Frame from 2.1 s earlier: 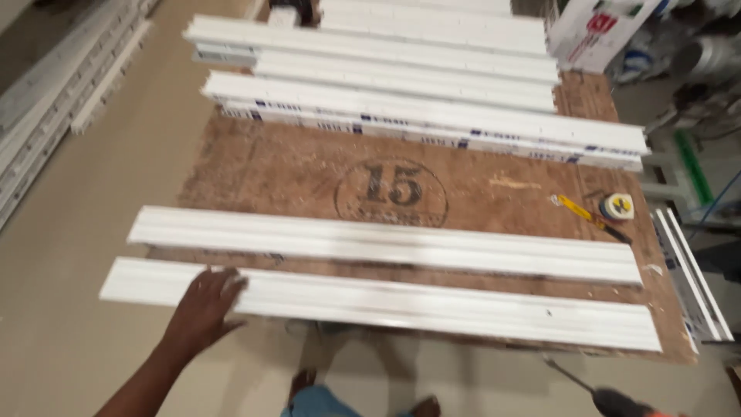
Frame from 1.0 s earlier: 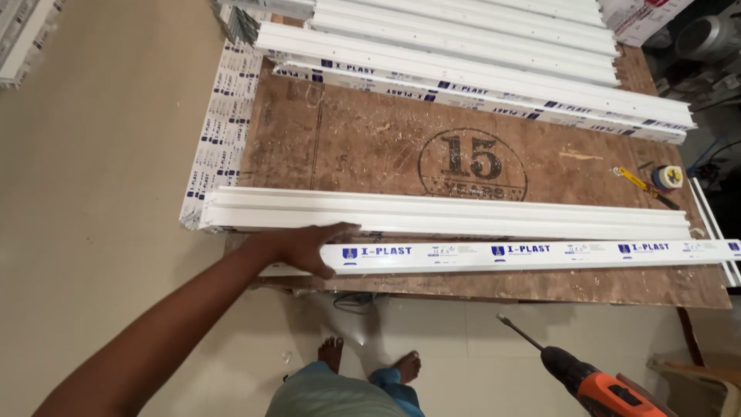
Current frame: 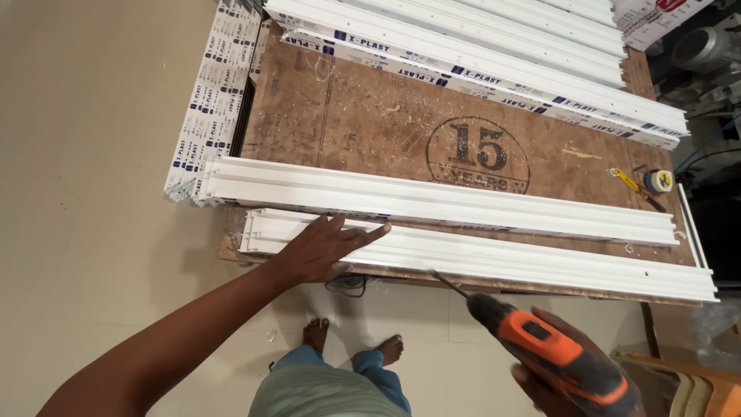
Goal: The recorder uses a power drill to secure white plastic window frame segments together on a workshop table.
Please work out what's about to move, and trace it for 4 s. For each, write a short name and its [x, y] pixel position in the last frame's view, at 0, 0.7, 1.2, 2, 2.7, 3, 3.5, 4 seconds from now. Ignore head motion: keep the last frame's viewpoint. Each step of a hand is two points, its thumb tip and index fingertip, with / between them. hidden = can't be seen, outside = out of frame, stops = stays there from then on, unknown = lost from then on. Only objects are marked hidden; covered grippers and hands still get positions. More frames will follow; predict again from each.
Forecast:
orange and black cordless drill: [546, 350] [456, 261] [450, 259] [432, 214] stops
left hand: [349, 269]/[386, 226] [363, 272]/[375, 212] [359, 274]/[377, 215] [448, 232]/[456, 204] stops
right hand: [522, 357]/[543, 316] [440, 287]/[441, 241] [431, 280]/[436, 238] [419, 252]/[441, 207] [418, 248]/[436, 213] [433, 253]/[447, 234] stops

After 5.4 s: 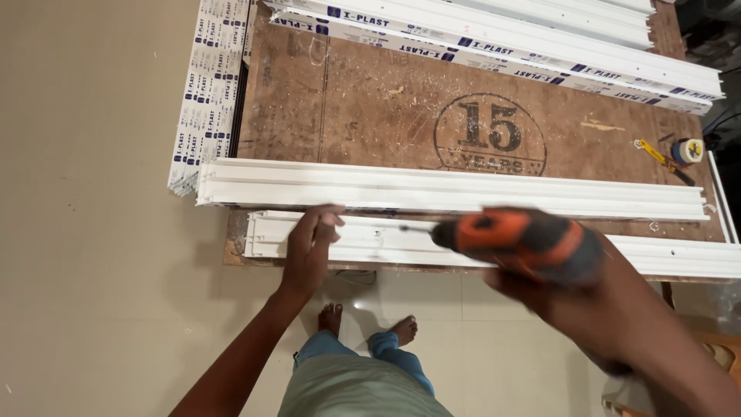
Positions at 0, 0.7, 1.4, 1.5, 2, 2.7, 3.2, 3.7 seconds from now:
orange and black cordless drill: [518, 241] [562, 381] [550, 389] [557, 397] [647, 412] [671, 391] [699, 391] [681, 401]
white plastic window frame segment: [492, 247] [492, 247] [501, 246] [492, 249] [495, 269] [354, 258] [399, 251] [454, 250]
left hand: [332, 223]/[342, 210] [373, 240]/[371, 237] [453, 267]/[458, 237] [492, 276]/[502, 244] [568, 305]/[592, 276] [359, 274]/[373, 255] [403, 265]/[419, 247] [458, 277]/[484, 248]
right hand: [488, 280]/[486, 233] [566, 385]/[553, 353] [551, 385]/[542, 361] [562, 399]/[557, 372] [665, 410]/[638, 391] [693, 395]/[668, 381] [698, 398]/[687, 374] [672, 407]/[673, 389]

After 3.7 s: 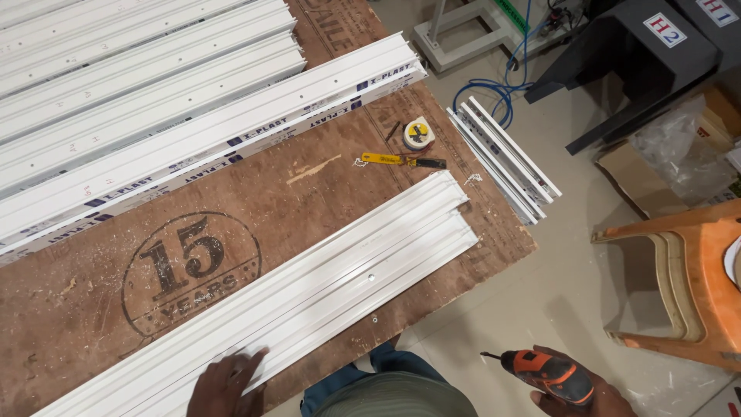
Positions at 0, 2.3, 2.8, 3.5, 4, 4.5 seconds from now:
orange and black cordless drill: [548, 373] [556, 369] [533, 269] [425, 230] [424, 229] [415, 226]
white plastic window frame segment: [241, 364] [263, 353] [214, 374] stops
left hand: [255, 391]/[262, 348] [331, 346]/[326, 311] [369, 330]/[346, 263] [387, 303]/[346, 229] stops
right hand: [537, 389]/[541, 358] [562, 377]/[554, 351] [513, 306]/[507, 247] [424, 263]/[404, 213] [424, 260]/[402, 211] [414, 258]/[396, 212]

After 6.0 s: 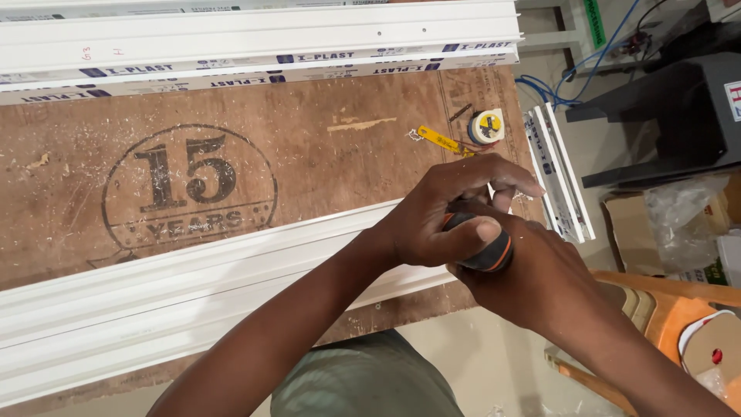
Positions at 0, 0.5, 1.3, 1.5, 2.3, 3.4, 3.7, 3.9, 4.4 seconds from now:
orange and black cordless drill: [477, 237] [479, 234] [477, 234] [472, 236] [473, 245] hidden hidden [88, 363] outside
white plastic window frame segment: [195, 322] [195, 322] [195, 322] [195, 322] [195, 322] [248, 302] [283, 289] [295, 284] [295, 284]
white plastic window frame segment: [192, 271] [192, 271] [192, 271] [192, 271] [192, 271] [238, 257] [271, 249] [279, 245] [279, 245]
left hand: [491, 233]/[519, 201] [485, 224]/[513, 199] [481, 221]/[507, 201] [478, 228]/[505, 206] [406, 285]/[415, 207] [264, 343]/[257, 281] [234, 354]/[221, 292] outside outside
right hand: [457, 265]/[460, 235] [459, 261]/[467, 236] [458, 256]/[469, 244] [458, 260]/[463, 240] [458, 286]/[455, 240] unknown

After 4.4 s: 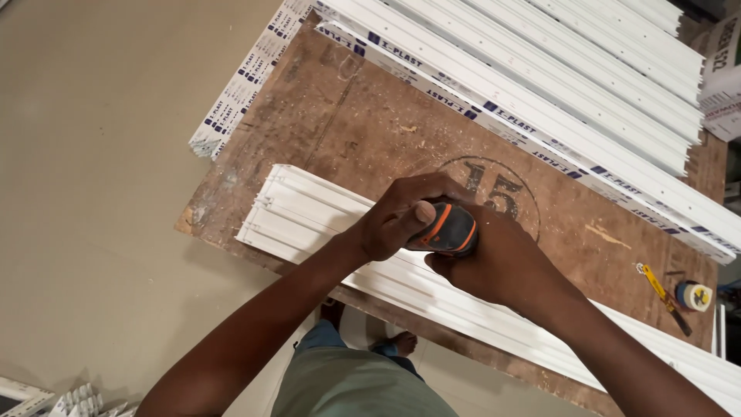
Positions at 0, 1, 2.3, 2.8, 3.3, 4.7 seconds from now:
orange and black cordless drill: [442, 228] [438, 220] [436, 226] [438, 222] [436, 224] [572, 248]
left hand: [426, 211]/[466, 204] [421, 200]/[461, 203] [413, 206]/[448, 205] [414, 200]/[447, 202] [412, 201]/[444, 200] [358, 243]/[354, 233]
right hand: [425, 263]/[434, 234] [426, 257]/[436, 233] [432, 257]/[428, 218] [434, 252]/[427, 214] [436, 252]/[425, 207] [551, 267]/[562, 212]

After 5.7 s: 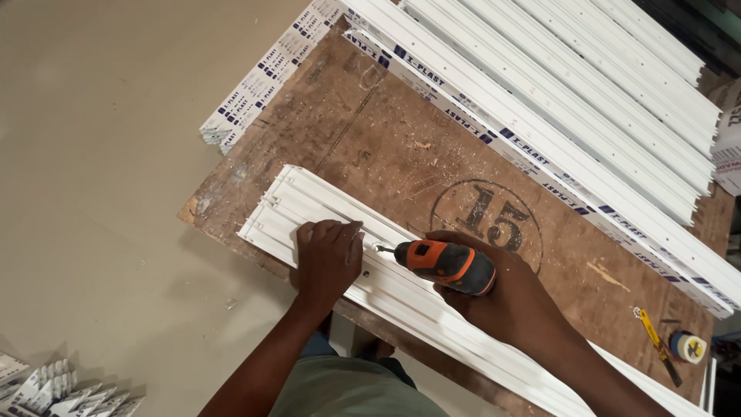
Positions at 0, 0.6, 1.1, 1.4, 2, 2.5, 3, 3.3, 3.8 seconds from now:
orange and black cordless drill: [447, 264] [433, 259] [421, 255] [425, 284] [422, 320] [394, 270] [435, 229] [536, 278] [624, 302]
left hand: [359, 237]/[359, 223] [358, 235]/[359, 217] [356, 232]/[358, 216] [354, 234]/[356, 215] [355, 234]/[357, 215] [355, 230]/[358, 212] [358, 227]/[359, 211] [359, 230]/[360, 212] [387, 251]/[390, 223]
right hand: [433, 289]/[427, 236] [420, 284]/[412, 234] [414, 283]/[406, 232] [424, 310]/[411, 249] [426, 349]/[405, 272] [396, 292]/[377, 237] [419, 262]/[421, 228] [497, 301]/[506, 247] [597, 323]/[616, 274]

